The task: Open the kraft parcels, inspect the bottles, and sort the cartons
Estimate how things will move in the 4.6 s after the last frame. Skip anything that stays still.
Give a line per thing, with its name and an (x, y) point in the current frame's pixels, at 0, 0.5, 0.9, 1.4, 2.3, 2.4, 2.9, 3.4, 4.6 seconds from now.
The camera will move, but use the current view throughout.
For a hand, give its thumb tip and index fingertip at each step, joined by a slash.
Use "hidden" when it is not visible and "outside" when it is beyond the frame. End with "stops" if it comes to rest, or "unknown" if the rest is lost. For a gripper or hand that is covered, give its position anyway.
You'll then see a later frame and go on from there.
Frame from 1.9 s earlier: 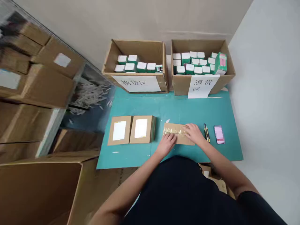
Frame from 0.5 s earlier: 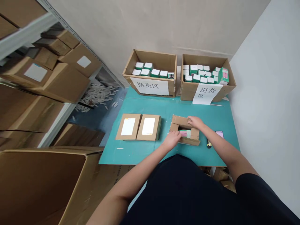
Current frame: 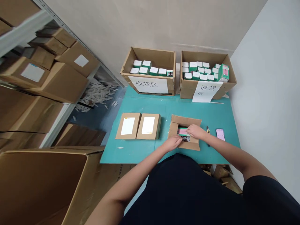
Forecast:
kraft parcel with packing scraps: (185, 133) (185, 129) (184, 132) (184, 130) (183, 121) stops
green and white carton: (184, 132) (184, 132) (179, 131) (178, 130) (185, 132) (183, 139) (174, 143) (166, 145) (167, 147)
left hand: (181, 140)/(184, 141) (174, 133)/(174, 134) (171, 137)/(172, 130) (167, 131)/(167, 127) (179, 147)/(177, 125) (181, 152)/(178, 130) (174, 147)/(172, 139) (171, 147)/(166, 139) (171, 152)/(169, 139)
right hand: (188, 133)/(188, 133) (193, 136)/(195, 135) (183, 134)/(179, 129) (185, 136)/(181, 127) (185, 144)/(186, 126) (183, 149)/(182, 131) (176, 146)/(174, 136) (169, 146)/(167, 139) (169, 146)/(163, 140)

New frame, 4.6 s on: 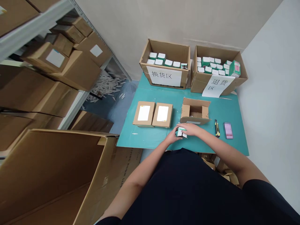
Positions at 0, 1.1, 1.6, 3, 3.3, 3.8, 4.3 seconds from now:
pale blue bottle: hidden (180, 132) (180, 133) (190, 125) (187, 129) (189, 126) (187, 128)
left hand: (182, 139)/(180, 127) (177, 129)/(177, 131) (177, 130)/(175, 133) (182, 132)/(179, 119) (181, 137)/(191, 131) (189, 135)/(186, 123) (185, 134)/(186, 125)
right hand: (182, 132)/(177, 127) (182, 134)/(183, 133) (183, 134)/(180, 130) (195, 117)/(196, 107) (196, 114)/(189, 104) (193, 112)/(196, 104) (192, 113)/(192, 102)

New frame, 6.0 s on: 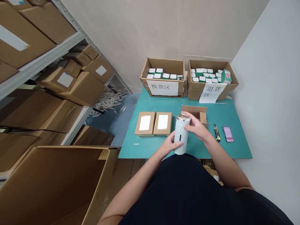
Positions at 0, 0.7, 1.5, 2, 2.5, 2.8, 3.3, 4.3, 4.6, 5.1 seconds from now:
pale blue bottle: (181, 134) (188, 144) (180, 139) (180, 139) (180, 135) (180, 135) (178, 136) hidden hidden hidden
left hand: (183, 142)/(184, 132) (174, 138)/(173, 133) (175, 132)/(178, 131) (175, 131)/(178, 132) (176, 130)/(178, 132) (177, 131)/(179, 133) (177, 130)/(177, 132) (176, 132)/(179, 129) (179, 136)/(179, 133) (178, 139)/(178, 134)
right hand: (182, 127)/(180, 112) (190, 150)/(190, 137) (185, 146)/(180, 136) (185, 145)/(179, 136) (186, 140)/(180, 133) (185, 140)/(181, 134) (181, 139)/(176, 134) (183, 132)/(184, 131) (183, 135)/(182, 134) (183, 136)/(182, 134)

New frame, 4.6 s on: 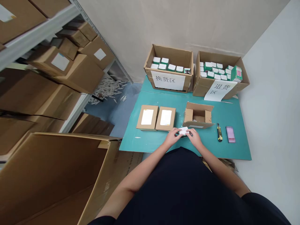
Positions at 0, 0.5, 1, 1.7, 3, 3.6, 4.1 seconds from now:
green and white carton: (183, 132) (183, 132) (182, 132) (178, 123) (169, 63) stops
left hand: (182, 134)/(182, 131) (181, 137)/(181, 131) (182, 137)/(179, 132) (178, 129)/(173, 120) (166, 60)/(164, 57) (177, 107)/(174, 104) (189, 118)/(187, 115)
right hand: (186, 133)/(186, 132) (186, 134)/(185, 132) (185, 135)/(185, 131) (184, 129)/(183, 119) (170, 61)/(171, 59) (219, 108)/(221, 107) (208, 120)/(206, 116)

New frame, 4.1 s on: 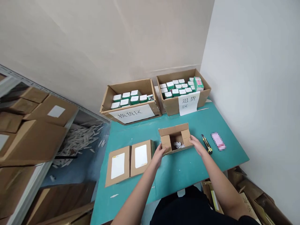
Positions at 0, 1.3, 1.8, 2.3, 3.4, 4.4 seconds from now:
kraft parcel with packing scraps: (176, 139) outside outside hidden hidden hidden
left hand: (168, 146)/(166, 141) outside/(225, 216) outside unknown
right hand: (188, 139)/(186, 134) outside outside unknown

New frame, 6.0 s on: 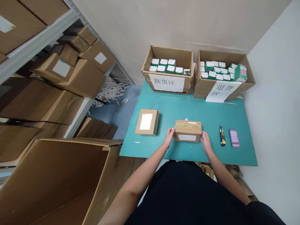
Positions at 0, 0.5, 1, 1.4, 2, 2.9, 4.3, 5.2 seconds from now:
sealed kraft parcel with white label: (188, 131) (190, 134) (191, 133) (190, 139) (189, 136) (191, 137) (189, 136) (195, 128)
left hand: (174, 129)/(175, 130) (178, 127)/(179, 128) (182, 133)/(181, 129) (178, 136)/(178, 134) (179, 134)/(178, 131) (179, 143)/(179, 137) (179, 137)/(177, 133) (182, 136)/(183, 135)
right hand: (203, 133)/(199, 132) (203, 129)/(201, 127) (201, 133)/(201, 129) (202, 136)/(201, 134) (201, 133)/(200, 132) (203, 141)/(201, 135) (199, 136)/(200, 131) (206, 132)/(206, 127)

